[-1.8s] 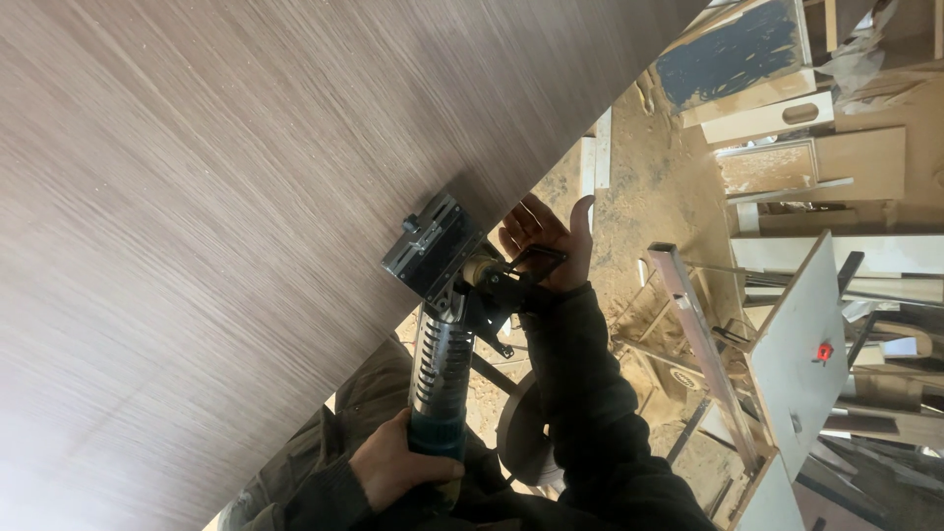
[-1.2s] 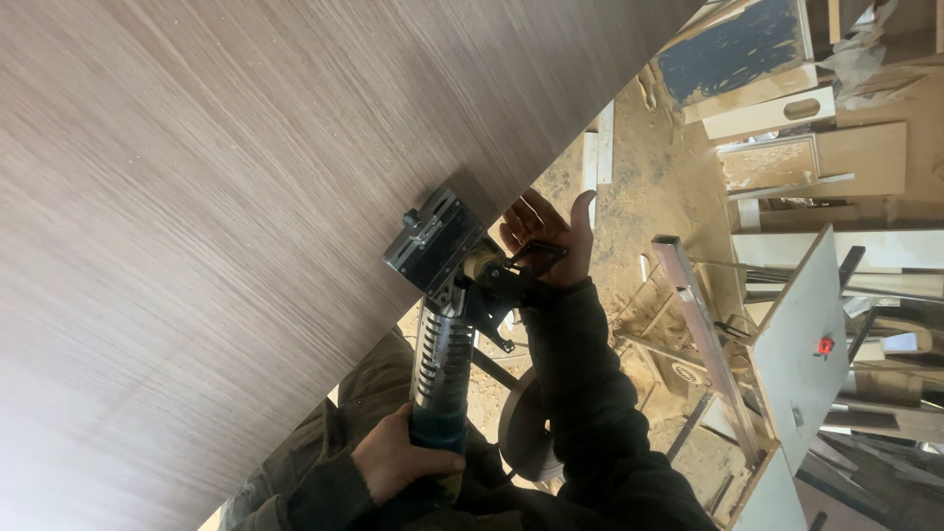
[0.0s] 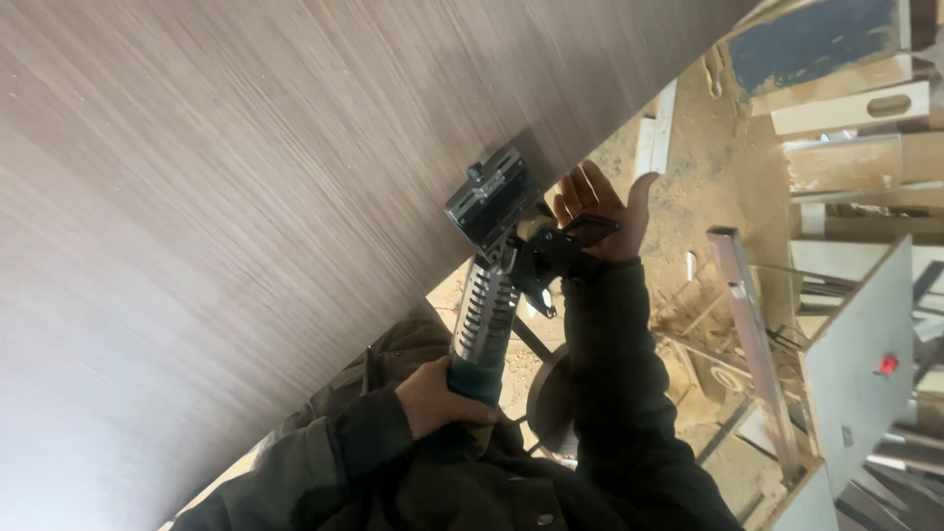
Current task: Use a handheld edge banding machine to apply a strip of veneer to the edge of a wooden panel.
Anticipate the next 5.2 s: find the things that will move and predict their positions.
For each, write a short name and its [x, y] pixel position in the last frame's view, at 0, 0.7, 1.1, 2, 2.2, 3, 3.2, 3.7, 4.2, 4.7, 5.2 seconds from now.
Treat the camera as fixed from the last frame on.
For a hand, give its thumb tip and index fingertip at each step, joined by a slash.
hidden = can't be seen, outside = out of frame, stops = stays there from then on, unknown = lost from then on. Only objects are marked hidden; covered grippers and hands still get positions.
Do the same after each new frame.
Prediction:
handheld edge banding machine with teal grip and tape reel: [504, 268] [490, 269] [487, 272] [457, 286] [453, 289] [454, 295] [455, 299] [458, 304] [451, 313] [447, 315] [442, 315]
left hand: [490, 411]/[481, 377] [467, 419]/[470, 384] [463, 421]/[464, 386] [429, 431]/[433, 399] [429, 437]/[438, 405] [425, 448]/[429, 409] [423, 451]/[427, 412] [423, 457]/[425, 416] [416, 471]/[419, 433] [412, 476]/[419, 439] [405, 478]/[412, 441]
right hand: [661, 174]/[585, 165] [653, 180]/[574, 166] [653, 187]/[571, 172] [627, 200]/[546, 180] [625, 203]/[543, 182] [624, 212]/[543, 191] [619, 210]/[536, 190] [587, 207]/[531, 194] [581, 218]/[527, 204] [582, 223]/[524, 207] [581, 227]/[523, 210]

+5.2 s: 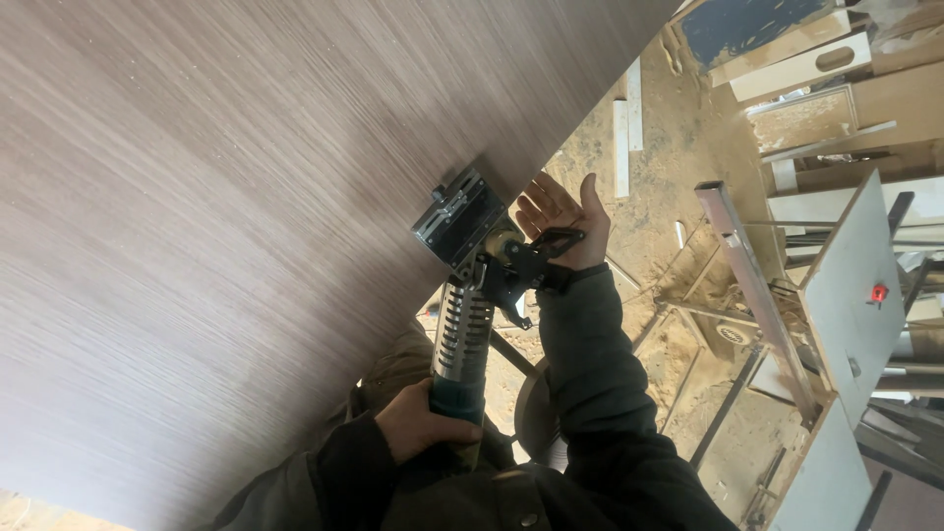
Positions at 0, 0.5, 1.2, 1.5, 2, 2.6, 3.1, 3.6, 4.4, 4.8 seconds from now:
handheld edge banding machine with teal grip and tape reel: [481, 280] [474, 283] [467, 290] [464, 297] [463, 302] [452, 316] [446, 324] [439, 330] [428, 342] [418, 351]
left hand: [474, 433]/[470, 405] [467, 440]/[460, 412] [458, 451]/[455, 425] [457, 455]/[452, 424] [449, 460]/[449, 435] [440, 474]/[440, 440] [432, 483]/[432, 451] [425, 490]/[425, 456] [411, 503]/[415, 468] [398, 512]/[405, 472]
right hand: [595, 177]/[537, 176] [593, 181]/[534, 184] [589, 190]/[529, 191] [587, 193]/[526, 192] [583, 203]/[522, 200] [581, 211]/[516, 209] [573, 218]/[511, 214] [569, 227]/[506, 222] [557, 240]/[495, 234] [551, 246]/[489, 240]

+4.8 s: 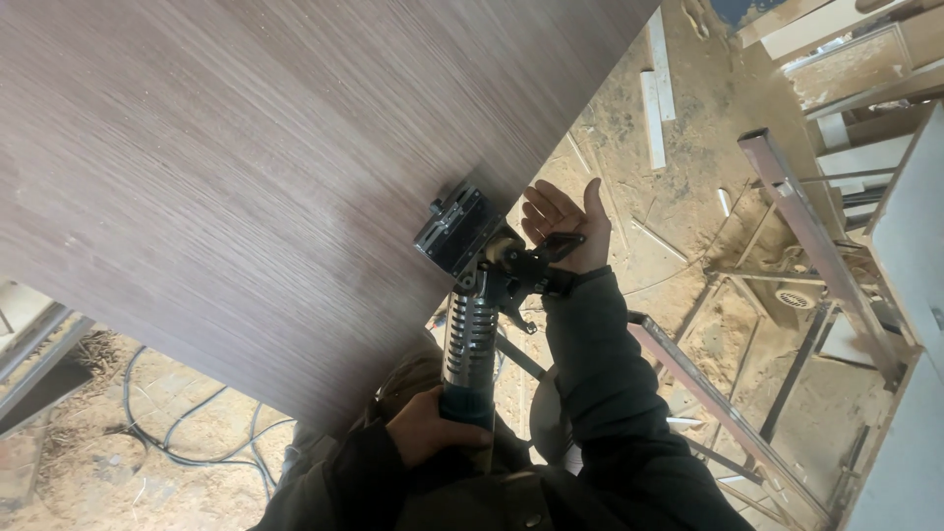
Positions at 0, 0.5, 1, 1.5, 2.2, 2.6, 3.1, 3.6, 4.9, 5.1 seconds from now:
handheld edge banding machine with teal grip and tape reel: [484, 292] [473, 292] [469, 296] [461, 304] [451, 316] [447, 326] [433, 345] [422, 355] [418, 364] [419, 367]
left hand: [480, 438]/[480, 410] [475, 447]/[475, 419] [469, 454]/[472, 425] [460, 464]/[467, 434] [451, 473]/[459, 438] [445, 482]/[454, 446] [434, 506]/[439, 473] [424, 514]/[429, 470] [418, 520]/[426, 485] [418, 520]/[426, 481]
right hand: [601, 180]/[540, 186] [601, 193]/[537, 193] [596, 199]/[535, 196] [589, 210]/[528, 203] [580, 216]/[517, 211] [573, 223]/[511, 221] [557, 229]/[495, 229] [545, 244]/[484, 245] [543, 251]/[481, 251] [542, 253]/[481, 255]

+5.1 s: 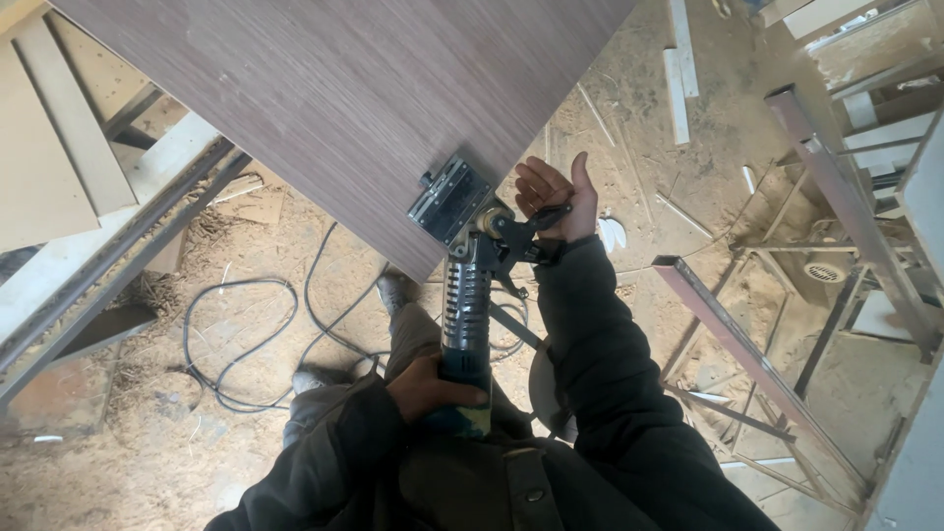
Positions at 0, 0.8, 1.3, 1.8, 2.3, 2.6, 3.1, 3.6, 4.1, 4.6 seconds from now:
handheld edge banding machine with teal grip and tape reel: [475, 263] [472, 264] [467, 271] [460, 277] [454, 283] [453, 283] [453, 285] [452, 288] [444, 292] [442, 297]
left hand: [476, 396]/[479, 374] [474, 408]/[478, 382] [468, 416]/[471, 389] [460, 423]/[465, 397] [454, 424]/[458, 414] [451, 429]/[456, 400] [452, 428]/[457, 412] [451, 431]/[460, 409] [447, 435]/[454, 410] [445, 438]/[451, 405]
right hand: [589, 154]/[531, 162] [588, 163]/[531, 170] [585, 170]/[526, 177] [580, 176]/[522, 183] [575, 181]/[516, 186] [573, 186]/[516, 189] [597, 240]/[550, 252] [583, 232]/[527, 224] [572, 233]/[510, 225] [563, 234]/[506, 227]

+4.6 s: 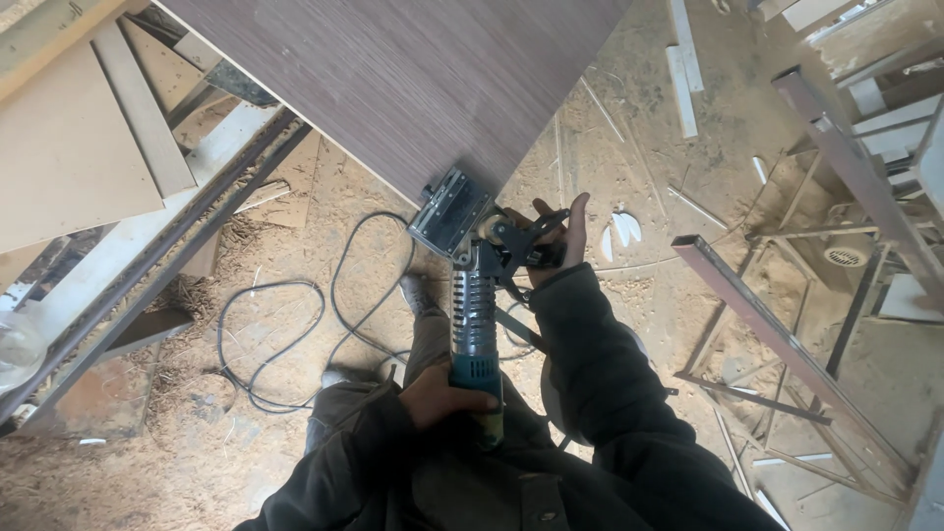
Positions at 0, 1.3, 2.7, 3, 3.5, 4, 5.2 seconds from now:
handheld edge banding machine with teal grip and tape reel: [476, 270] [469, 283] [463, 370] [526, 324] [618, 270] [675, 243] [679, 255]
left hand: [487, 403]/[488, 377] [485, 422]/[489, 394] [486, 503]/[487, 442] [530, 461]/[524, 414] [583, 398]/[581, 368] [600, 374]/[609, 358] [646, 393]/[693, 362]
right hand: [591, 200]/[533, 204] [577, 214]/[558, 250] [608, 275]/[583, 320] [688, 248]/[657, 292] [800, 225]/[753, 259] [899, 237]/[820, 247] [602, 444]/[607, 420]

